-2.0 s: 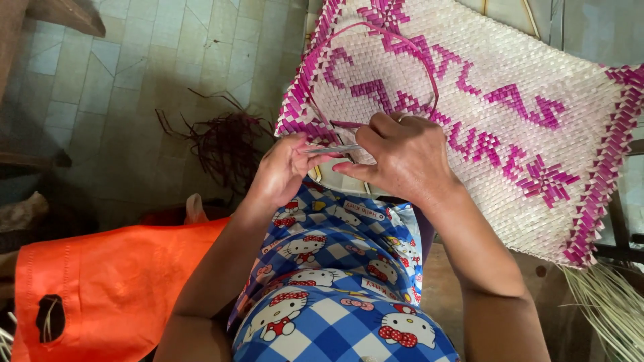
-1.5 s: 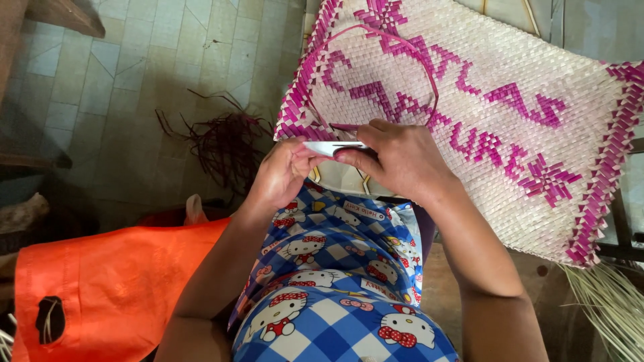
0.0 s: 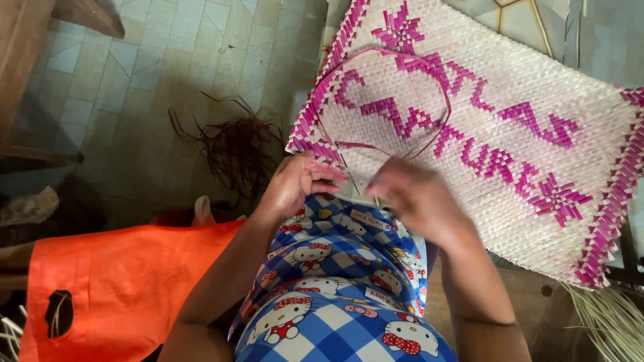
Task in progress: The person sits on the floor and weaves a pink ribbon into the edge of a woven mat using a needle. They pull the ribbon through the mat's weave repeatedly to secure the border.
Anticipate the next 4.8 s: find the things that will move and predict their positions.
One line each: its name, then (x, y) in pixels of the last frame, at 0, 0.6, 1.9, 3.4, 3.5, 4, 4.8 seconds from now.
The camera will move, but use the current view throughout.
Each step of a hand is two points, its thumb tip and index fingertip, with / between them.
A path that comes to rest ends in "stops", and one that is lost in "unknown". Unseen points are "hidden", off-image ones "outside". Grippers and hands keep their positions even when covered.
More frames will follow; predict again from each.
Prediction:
red-handled knife: (370, 199) (498, 123) (490, 141) stops
pink ribbon: (418, 59) (446, 83) (387, 95) (332, 131) (338, 118) (335, 137) (341, 190)
metal needle: (345, 166) (344, 168) (340, 174) (343, 193) (344, 194) (345, 192) hidden
left hand: (316, 154)/(333, 173) (334, 164)/(336, 156) (335, 161)/(331, 160) (339, 161)/(333, 154) (339, 160)/(331, 153) (330, 148)/(327, 148) (322, 161)/(314, 168)
right hand: (367, 191)/(371, 194) (505, 128)/(516, 115) (344, 193)/(349, 197) (325, 125)/(326, 119) (337, 115)/(339, 108) (341, 182)/(343, 178) (362, 237)/(353, 231)

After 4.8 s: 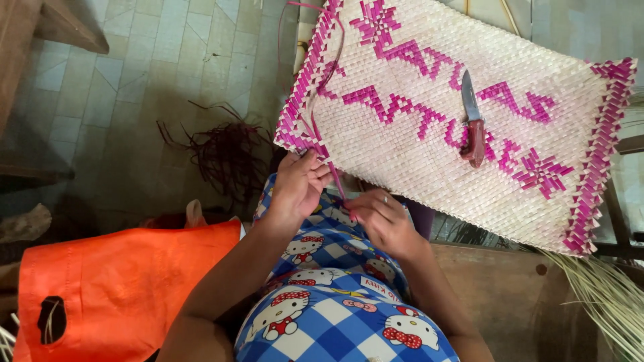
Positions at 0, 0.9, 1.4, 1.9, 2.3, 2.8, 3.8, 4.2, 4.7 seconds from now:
pink ribbon: (334, 176) (395, 244) (382, 255) (369, 265) (352, 246) (347, 245) (356, 257) (357, 259) (361, 262)
metal needle: hidden (456, 343) (415, 271) (382, 214) (360, 175) (351, 182) (341, 184) stops
left hand: (314, 151)/(307, 159) (319, 152)/(311, 158) (316, 149)/(308, 158) (322, 152)/(312, 153) (319, 156)/(312, 145) (320, 158)/(317, 153) (325, 160)/(318, 148) stops
right hand: (357, 216)/(348, 212) outside/(484, 356) unknown

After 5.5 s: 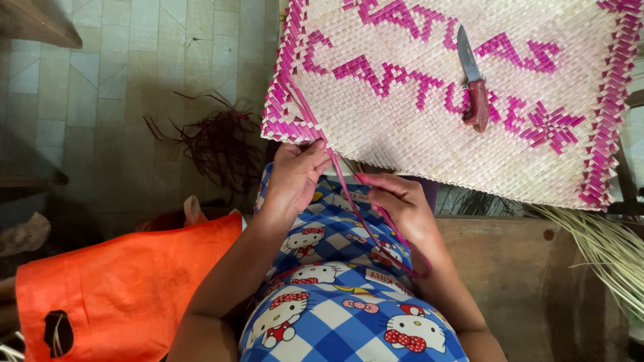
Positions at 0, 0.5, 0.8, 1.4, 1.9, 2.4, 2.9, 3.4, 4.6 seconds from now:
pink ribbon: (382, 249) (382, 248) (380, 245) (370, 231) stops
metal needle: (348, 166) (348, 165) (345, 165) (341, 163) (339, 158) (336, 154) (340, 157) stops
left hand: (324, 142)/(307, 148) (326, 146)/(319, 141) (323, 143)/(317, 138) (322, 145)/(313, 147) (327, 147)/(321, 141) (328, 148)/(322, 143) (328, 148)/(322, 146) (329, 144)/(317, 150) (330, 150)/(322, 137)
right hand: (371, 194)/(359, 178) (370, 194)/(358, 176) (366, 193)/(356, 175) (348, 187)/(346, 170) (347, 178)/(348, 170) (350, 180)/(350, 171) (350, 179)/(351, 171) (352, 181)/(352, 173) (349, 177)/(350, 169)

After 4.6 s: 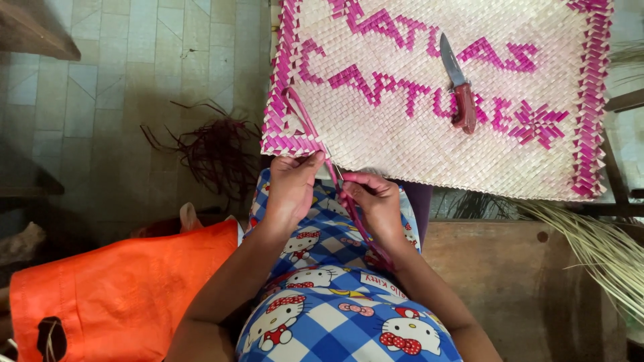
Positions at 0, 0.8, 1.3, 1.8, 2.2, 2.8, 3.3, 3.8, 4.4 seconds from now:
woven mat with pink lettering: (438, 84) (434, 84) (426, 86) (419, 85) (424, 88) (425, 87) (425, 87) (425, 84) (423, 81)
pink ribbon: (365, 235) (354, 232) (353, 224) (327, 188) (352, 208) (370, 231) (376, 210) (320, 192) (364, 230)
metal needle: (335, 167) (324, 145) (309, 139) (324, 154) (337, 167) (358, 188) (324, 154) (330, 146) (329, 178)
left hand: (323, 159)/(315, 147) (314, 141)/(309, 144) (300, 137)/(293, 143) (290, 134)/(283, 155) (296, 143)/(292, 156) (342, 179)/(343, 170) (348, 169)/(343, 161) (277, 151)/(265, 147) (305, 152)/(298, 144)
right hand: (343, 184)/(344, 176) (341, 178)/(340, 184) (337, 177)/(331, 174) (349, 236)/(352, 232) (380, 227)/(387, 234) (364, 220)/(373, 224) (351, 186)/(352, 176) (352, 167)/(347, 160) (345, 202)/(338, 190)

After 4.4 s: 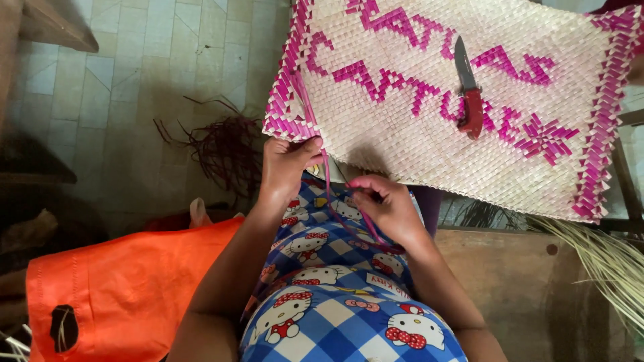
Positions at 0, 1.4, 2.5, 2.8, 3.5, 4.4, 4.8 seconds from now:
woven mat with pink lettering: (447, 85) (448, 88) (447, 89) (447, 91) (444, 102) (438, 97) (437, 97)
pink ribbon: (369, 227) (354, 215) (349, 220) (350, 218) (329, 177) (353, 216) (340, 202)
metal needle: (340, 171) (332, 156) (329, 152) (329, 152) (327, 146) (313, 131) (313, 131)
left hand: (319, 144)/(313, 136) (326, 144)/(319, 142) (328, 142)/(317, 134) (328, 145)/(317, 138) (318, 133)/(310, 135) (309, 132)/(302, 129) (309, 129)/(301, 132)
right hand: (353, 197)/(348, 184) (340, 179)/(341, 178) (344, 181)/(341, 174) (342, 182)/(342, 174) (332, 176)/(333, 181) (330, 187)/(337, 201) (350, 231)/(351, 237)

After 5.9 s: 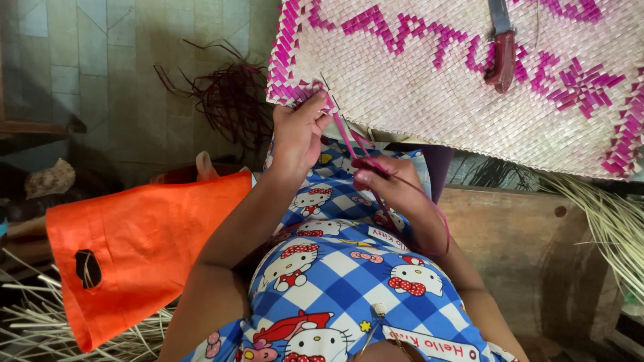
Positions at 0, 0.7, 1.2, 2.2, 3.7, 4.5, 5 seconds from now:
woven mat with pink lettering: (471, 35) (472, 38) (470, 37) (464, 37) (459, 29) stops
pink ribbon: (387, 175) (387, 176) (386, 176) (374, 189) (389, 200) (355, 178) (373, 155)
metal needle: (330, 92) (330, 92) (330, 92) (330, 92) (327, 78) (327, 82) (315, 63)
left hand: (325, 90)/(310, 86) (323, 87)/(310, 79) (311, 83)/(312, 89) (311, 71)/(322, 69) (306, 73)/(326, 71) (312, 75)/(320, 85) (307, 77)/(316, 74)
right hand: (352, 176)/(355, 171) (356, 173)/(358, 174) (354, 173)/(354, 173) (390, 136)/(385, 129) (354, 122)/(354, 132) (319, 60)/(323, 63) (308, 30)/(307, 43)

